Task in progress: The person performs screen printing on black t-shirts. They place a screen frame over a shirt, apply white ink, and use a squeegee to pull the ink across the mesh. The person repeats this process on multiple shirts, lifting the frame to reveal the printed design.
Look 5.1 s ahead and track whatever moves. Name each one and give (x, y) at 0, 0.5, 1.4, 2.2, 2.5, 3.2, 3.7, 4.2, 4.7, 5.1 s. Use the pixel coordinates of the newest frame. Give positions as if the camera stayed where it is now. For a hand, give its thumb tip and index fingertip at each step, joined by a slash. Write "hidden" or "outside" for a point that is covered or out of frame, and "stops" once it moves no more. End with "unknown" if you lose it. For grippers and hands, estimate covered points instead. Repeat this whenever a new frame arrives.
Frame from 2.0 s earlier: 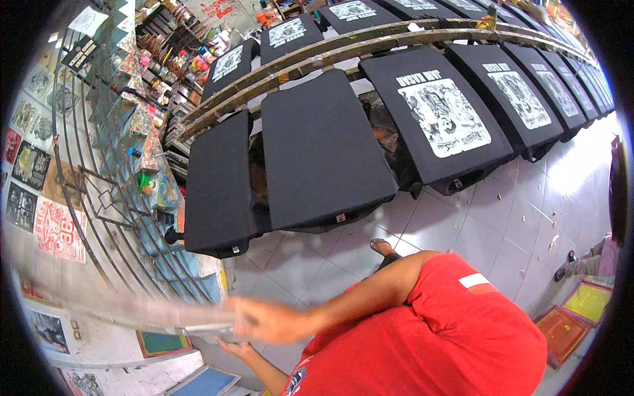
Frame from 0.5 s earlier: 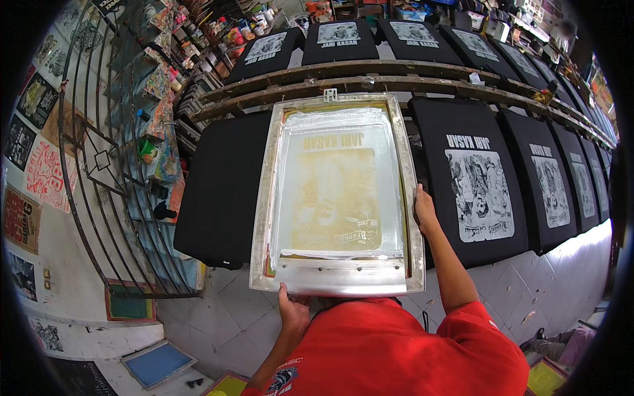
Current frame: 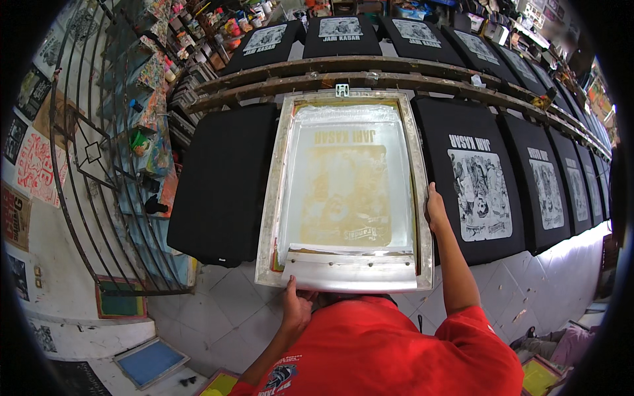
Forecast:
aluminium squeegee: (350, 270) (349, 270) (348, 269) (347, 273) (347, 277) (344, 259) (345, 241) (347, 262) (346, 244) (347, 116)
left hand: (290, 276)/(300, 274) (289, 272)/(300, 272) (259, 257)/(261, 255) (307, 110)/(306, 108) (316, 107)/(315, 107) (258, 262)/(261, 257) (261, 253)/(267, 250) (264, 258)/(254, 247) (287, 248)/(291, 236) (300, 123)/(304, 112)
right hand: (430, 183)/(419, 195) (435, 222)/(437, 213) (398, 290)/(402, 272) (401, 294)/(401, 277) (402, 297)/(402, 279) (408, 266)/(409, 249) (407, 250)/(407, 234) (410, 271)/(408, 258) (411, 255)/(409, 240) (396, 121)/(396, 111)

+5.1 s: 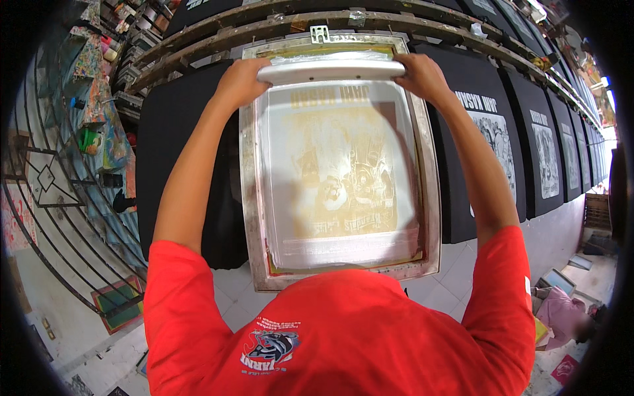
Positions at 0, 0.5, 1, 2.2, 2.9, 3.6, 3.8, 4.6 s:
aluminium squeegee: (332, 71) (328, 65) (346, 179) (346, 241) (330, 74) (345, 277) (345, 259) (346, 279)
left hand: (267, 87)/(271, 71) (273, 79)/(274, 67) (286, 198)/(284, 182) (286, 255)/(292, 240) (275, 87)/(275, 77) (285, 286)/(293, 274) (285, 268)/(293, 259) (292, 289)/(294, 277)
right hand: (397, 77)/(396, 63) (382, 69)/(382, 59) (413, 174)/(406, 164) (407, 239)/(403, 221) (388, 78)/(384, 66) (407, 270)/(405, 261) (408, 250)/(403, 241) (410, 274)/(406, 263)

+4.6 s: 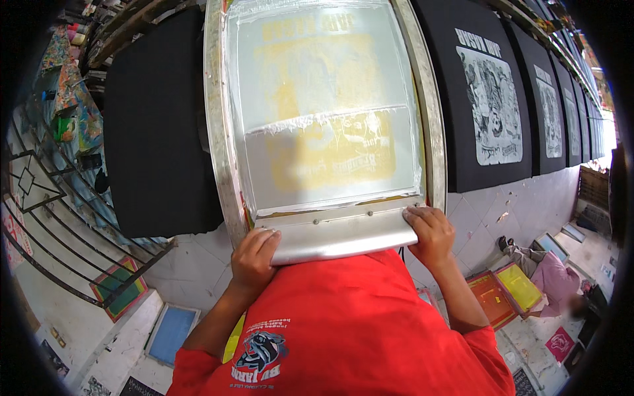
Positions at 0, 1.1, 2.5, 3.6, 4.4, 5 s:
metal screen printing frame: (323, 114) (323, 114) (323, 114) (323, 114) (324, 101) (308, 105)
aluminium squeegee: (339, 235) (317, 7) (320, 71) (341, 232) (343, 214) (329, 237)
left hand: (276, 249)/(277, 235) (238, 36)/(238, 24) (248, 97)/(255, 74) (286, 248)/(280, 231) (235, 203)/(237, 198) (200, 220)/(212, 217)
right hand: (413, 227)/(408, 215) (399, 20)/(399, 6) (392, 80)/(387, 56) (412, 223)/(409, 212) (438, 175)/(444, 168) (445, 186)/(439, 178)

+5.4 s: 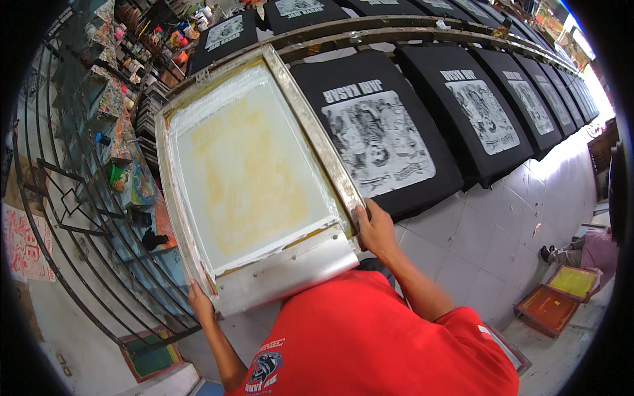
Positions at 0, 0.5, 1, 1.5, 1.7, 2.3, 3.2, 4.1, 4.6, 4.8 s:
metal screen printing frame: (254, 178) (243, 191) (248, 184) (251, 182) (256, 180) (252, 179) (261, 180) (245, 190) stops
aluminium squeegee: (285, 271) (254, 276) (256, 268) (255, 266) (258, 266) (255, 262) (247, 267) (223, 225) (218, 114) (221, 116)
left hand: (190, 280)/(201, 278) (182, 270)/(193, 272) (184, 259)/(195, 262) (188, 256)/(195, 265) (190, 255)/(197, 262) (185, 261)/(194, 256) (183, 263)/(197, 257) (188, 242)/(185, 231) (189, 134)/(189, 122) (191, 136)/(192, 124)
right hand: (358, 207)/(361, 204) (319, 226)/(326, 224) (322, 221)/(329, 220) (324, 221)/(330, 219) (331, 219)/(337, 219) (330, 235)/(336, 226) (297, 275)/(290, 258) (281, 216)/(276, 207) (256, 99)/(253, 90) (260, 102)/(257, 93)

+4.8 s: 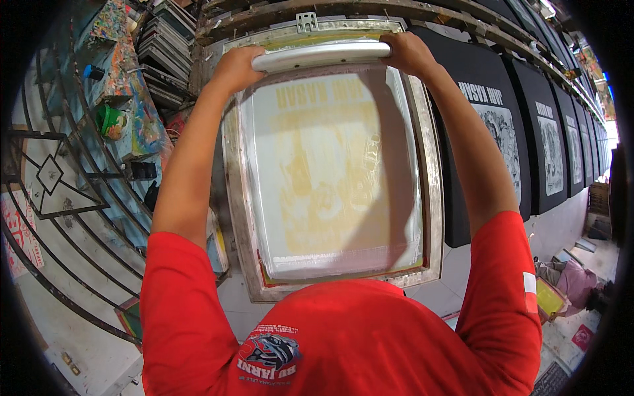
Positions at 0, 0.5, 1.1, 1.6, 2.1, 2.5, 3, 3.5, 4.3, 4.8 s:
aluminium squeegee: (321, 56) (341, 182) (339, 178) (330, 54) (358, 158) (347, 254) (341, 278) (336, 127) (323, 119) (339, 220)
left hand: (261, 74)/(264, 56) (272, 197)/(270, 184) (262, 195)/(261, 178) (272, 71)/(274, 52) (287, 132)/(297, 119) (277, 236)/(285, 226) (275, 282)/(281, 270) (259, 138)/(262, 118) (270, 158)/(261, 150) (271, 250)/(269, 234)
right hand: (384, 58)/(381, 44) (413, 176)/(409, 163) (416, 172)/(416, 158) (394, 61)/(390, 45) (418, 194)/(425, 188) (409, 272)/(411, 265) (409, 278)/(407, 271) (408, 134)/(409, 120) (383, 93)/(376, 82) (417, 201)/(409, 189)

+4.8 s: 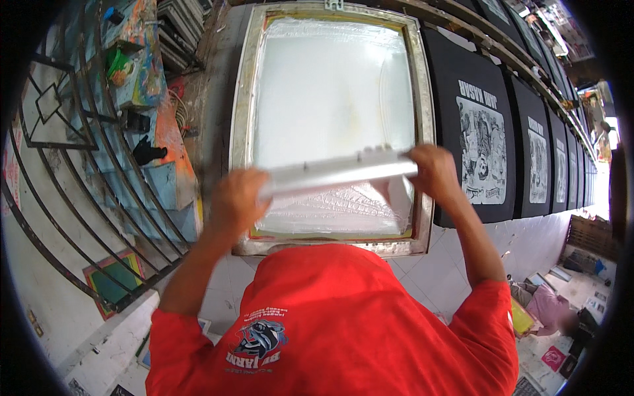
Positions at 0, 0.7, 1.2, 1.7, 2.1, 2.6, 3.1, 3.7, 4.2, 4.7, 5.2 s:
aluminium squeegee: (337, 173) (344, 77) (339, 221) (335, 234) (335, 208) (339, 73) (345, 134) (337, 224) (335, 234) (339, 130) (346, 33)
left hand: (264, 196)/(265, 178) (280, 83)/(282, 68) (272, 224)/(271, 216) (264, 245)/(269, 228) (270, 217)/(274, 205) (276, 81)/(280, 65) (266, 141)/(265, 127) (277, 229)/(282, 221) (273, 244)/(274, 229) (273, 140)/(276, 123) (285, 40)/(281, 28)
right hand: (411, 170)/(405, 157) (405, 86)/(403, 74) (403, 223)/(404, 216) (404, 240)/(402, 232) (396, 216)/(396, 199) (397, 84)/(391, 71) (425, 144)/(420, 131) (399, 231)/(396, 221) (397, 238)/(396, 227) (396, 152)/(399, 125) (407, 53)/(406, 40)

